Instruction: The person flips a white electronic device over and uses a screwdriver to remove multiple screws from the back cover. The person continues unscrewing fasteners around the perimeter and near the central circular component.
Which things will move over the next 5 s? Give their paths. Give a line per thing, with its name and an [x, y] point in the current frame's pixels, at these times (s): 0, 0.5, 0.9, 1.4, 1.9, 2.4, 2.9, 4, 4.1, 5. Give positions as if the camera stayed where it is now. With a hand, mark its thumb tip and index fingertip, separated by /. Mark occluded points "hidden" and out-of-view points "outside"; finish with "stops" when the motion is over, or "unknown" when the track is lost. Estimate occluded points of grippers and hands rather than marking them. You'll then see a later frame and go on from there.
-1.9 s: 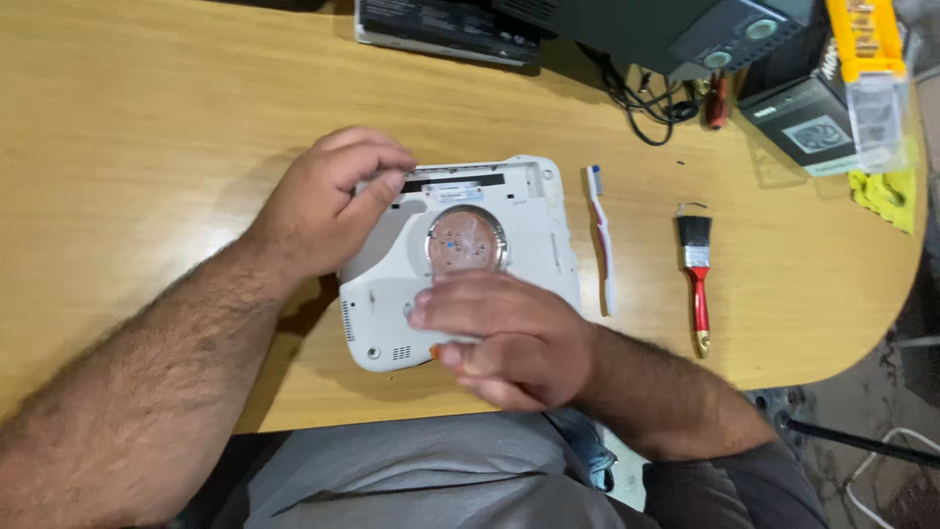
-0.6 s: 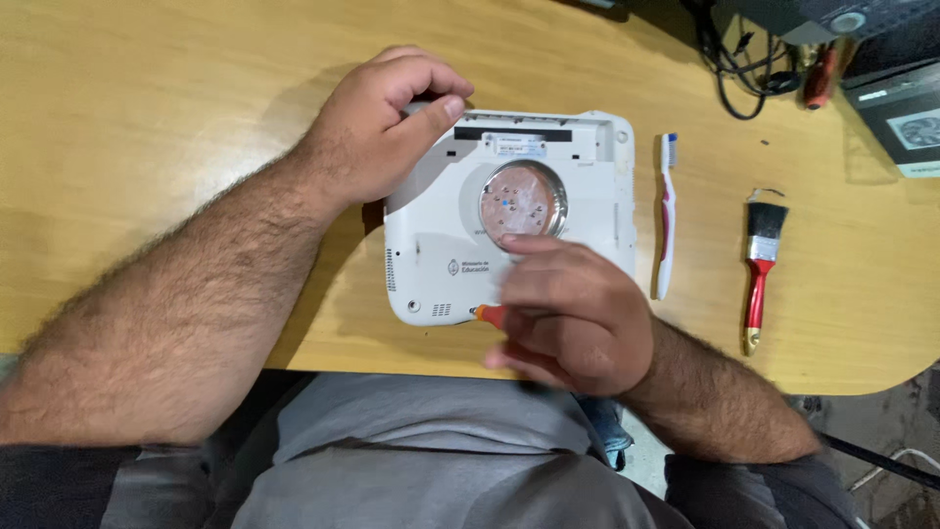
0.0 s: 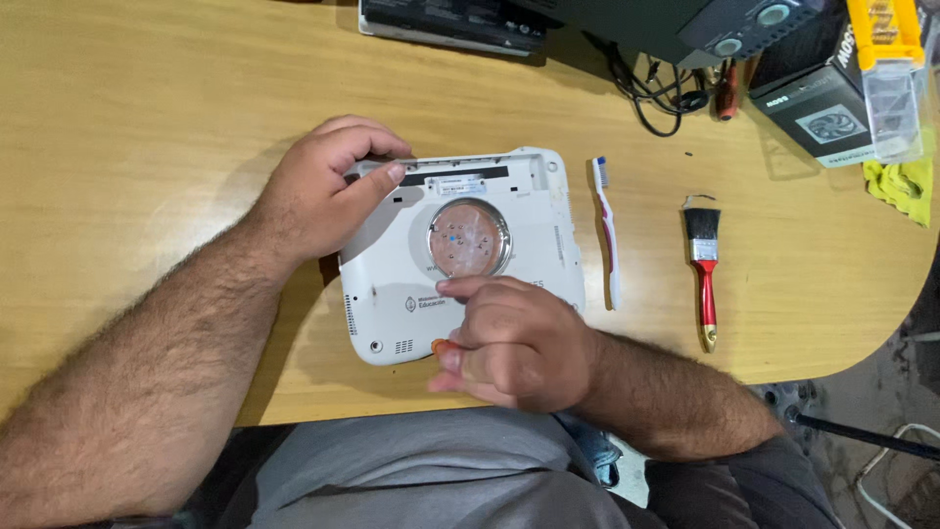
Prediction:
right hand: [427, 373]/[456, 366] [438, 378]/[452, 364] [446, 376]/[446, 358] [426, 376]/[440, 372] [428, 395]/[454, 353] [422, 375]/[432, 369] [435, 363]/[437, 361] [431, 369]/[446, 363] stops

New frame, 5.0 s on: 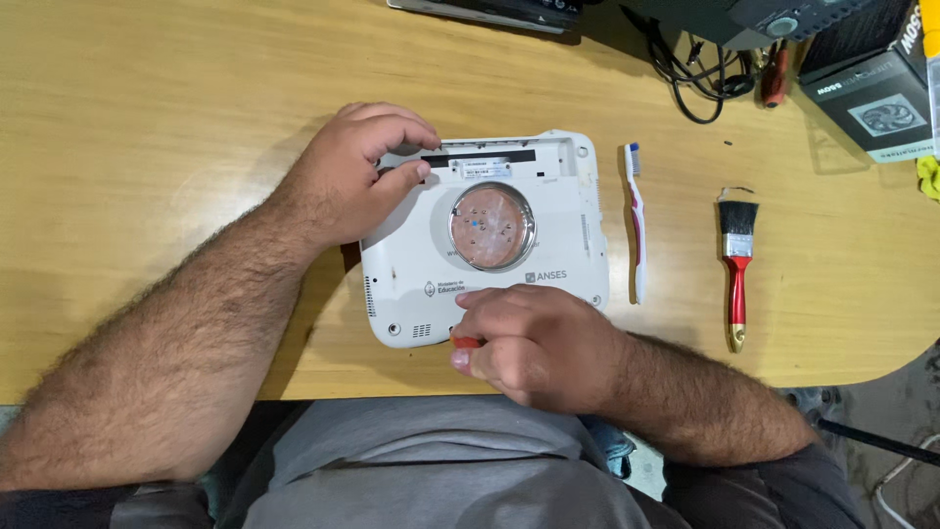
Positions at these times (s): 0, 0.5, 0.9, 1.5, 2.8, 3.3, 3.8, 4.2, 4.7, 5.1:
white netbook: [483, 242] [481, 239] [481, 248] [474, 276] [462, 273] stops
red and orange screwdriver: [467, 342] [592, 299] [626, 181] [546, 263] [563, 247] [563, 250] [561, 255] [548, 272] [607, 215] [585, 213]
left hand: [421, 161]/[436, 145] [377, 163]/[435, 146] [377, 166]/[429, 165] [414, 202]/[447, 204] [493, 281]/[488, 274] [496, 284]/[493, 271] [487, 278]/[493, 273] [496, 274]/[480, 269] [435, 165]/[451, 155] [431, 166]/[440, 168]
right hand: [448, 358]/[463, 353] [577, 327]/[626, 291] [625, 184]/[668, 149] [543, 282]/[562, 259] [574, 264]/[609, 226] [574, 267]/[608, 233] [569, 279]/[599, 242] [550, 304]/[571, 275] [610, 230]/[648, 197] [577, 219]/[599, 197]

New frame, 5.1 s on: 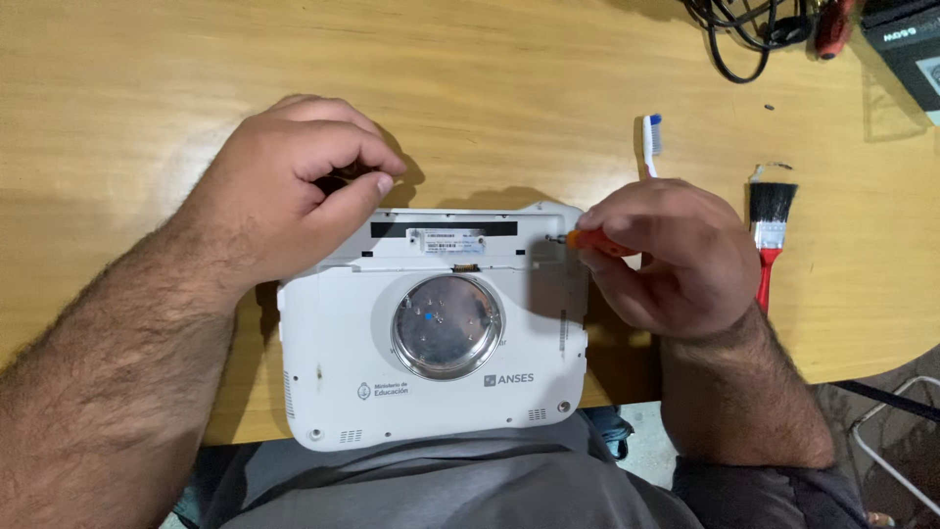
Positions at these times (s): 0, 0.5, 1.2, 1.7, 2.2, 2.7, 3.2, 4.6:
left hand: [390, 176]/[402, 176] [390, 178]/[402, 179] [389, 180]/[401, 181] [388, 181]/[400, 182] [390, 181]/[402, 182] [390, 189]/[399, 194] [390, 211]/[400, 204] [394, 211]/[405, 199]
right hand: [584, 242]/[617, 226] [572, 234]/[600, 224] [583, 255]/[602, 242] [578, 267]/[623, 242] [593, 249]/[606, 248] [591, 256]/[646, 235] [580, 249]/[608, 241] [566, 249]/[611, 259]

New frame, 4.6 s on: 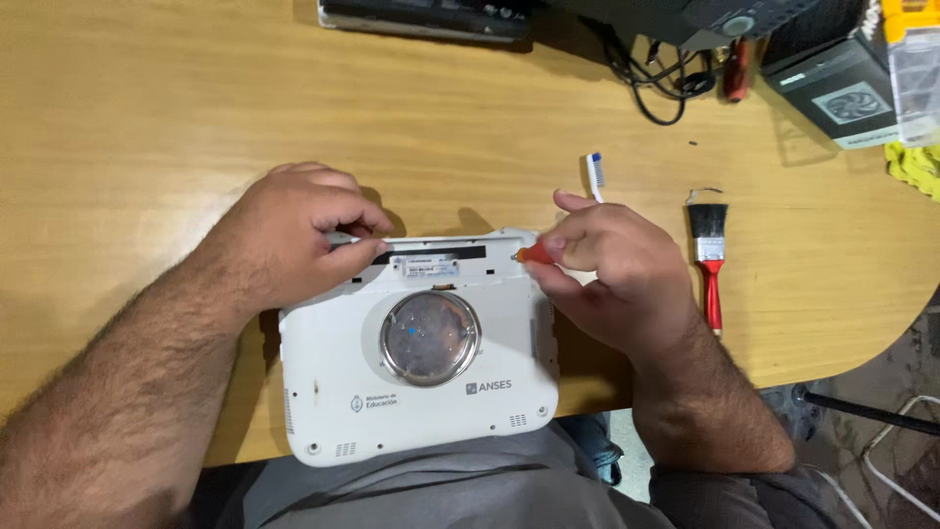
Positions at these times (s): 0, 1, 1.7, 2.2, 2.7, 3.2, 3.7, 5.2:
red and orange screwdriver: [539, 253] [537, 255] [549, 252] [566, 254] [525, 325] [519, 332] [543, 332] [532, 346]
left hand: [380, 244]/[390, 234] [379, 243]/[387, 235] [376, 243]/[386, 236] [382, 246]/[392, 240] [380, 250]/[398, 240] [413, 288]/[427, 267] [456, 346]/[443, 339] [455, 331]/[445, 334]
right hand: [526, 264]/[563, 268] [525, 262]/[549, 265] [524, 259]/[554, 258] [571, 257]/[595, 242] [539, 357]/[565, 326] [524, 363]/[553, 335] [575, 353]/[620, 323] [549, 373]/[586, 356]

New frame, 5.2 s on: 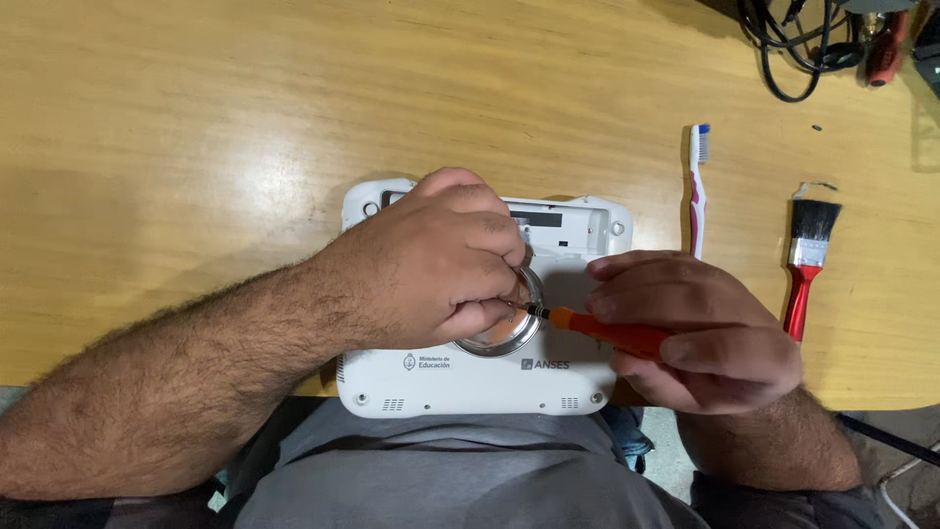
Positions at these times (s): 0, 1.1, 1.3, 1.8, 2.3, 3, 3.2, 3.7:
red and orange screwdriver: [609, 332] [614, 330] [640, 299] [414, 214] [408, 213] [405, 214] [395, 215] [385, 217]
left hand: [518, 300]/[506, 302] [509, 325]/[533, 268] [449, 156]/[467, 150] [377, 171]/[363, 198] [337, 183]/[357, 204] [343, 183]/[361, 203] [345, 179]/[368, 199] [366, 170]/[337, 192]
right hand: [622, 363]/[677, 354] [626, 371]/[677, 350] [663, 340]/[723, 323] [421, 248]/[430, 209] [413, 240]/[423, 206] [410, 237]/[415, 208] [404, 238]/[398, 214] [390, 245]/[383, 211]

